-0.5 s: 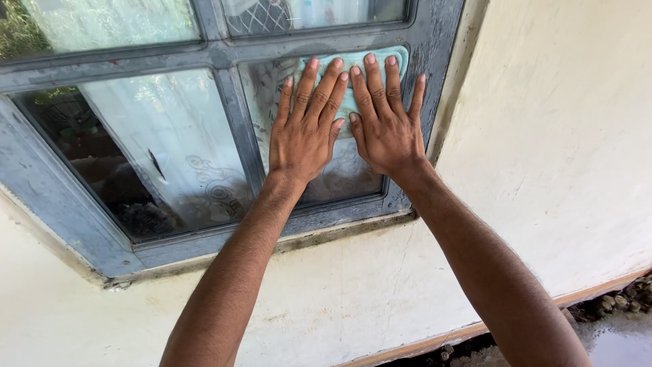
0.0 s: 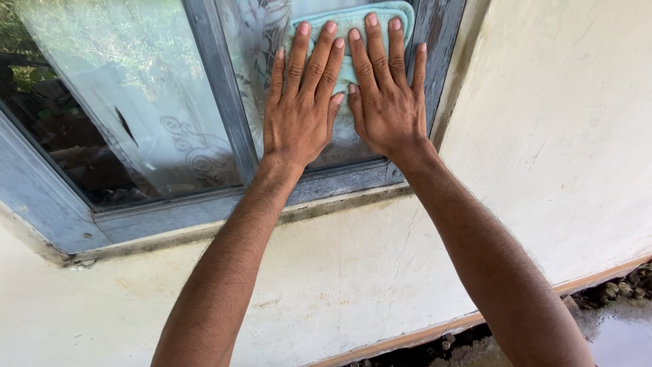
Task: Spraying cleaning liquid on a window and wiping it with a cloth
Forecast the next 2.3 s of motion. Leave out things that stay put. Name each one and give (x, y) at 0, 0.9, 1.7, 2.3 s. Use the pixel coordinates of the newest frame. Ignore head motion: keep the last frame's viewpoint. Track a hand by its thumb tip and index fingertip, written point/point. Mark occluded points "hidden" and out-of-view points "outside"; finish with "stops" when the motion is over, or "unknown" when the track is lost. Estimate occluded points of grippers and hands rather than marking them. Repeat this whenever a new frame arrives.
light teal cloth: (347, 57) (343, 70) (351, 13) (347, 117)
left hand: (343, 92)/(340, 39) (335, 102)/(337, 49) (351, 51)/outside (343, 140)/(343, 100)
right hand: (352, 83)/(355, 34) (347, 94)/(349, 45) (357, 44)/outside (352, 135)/(355, 97)

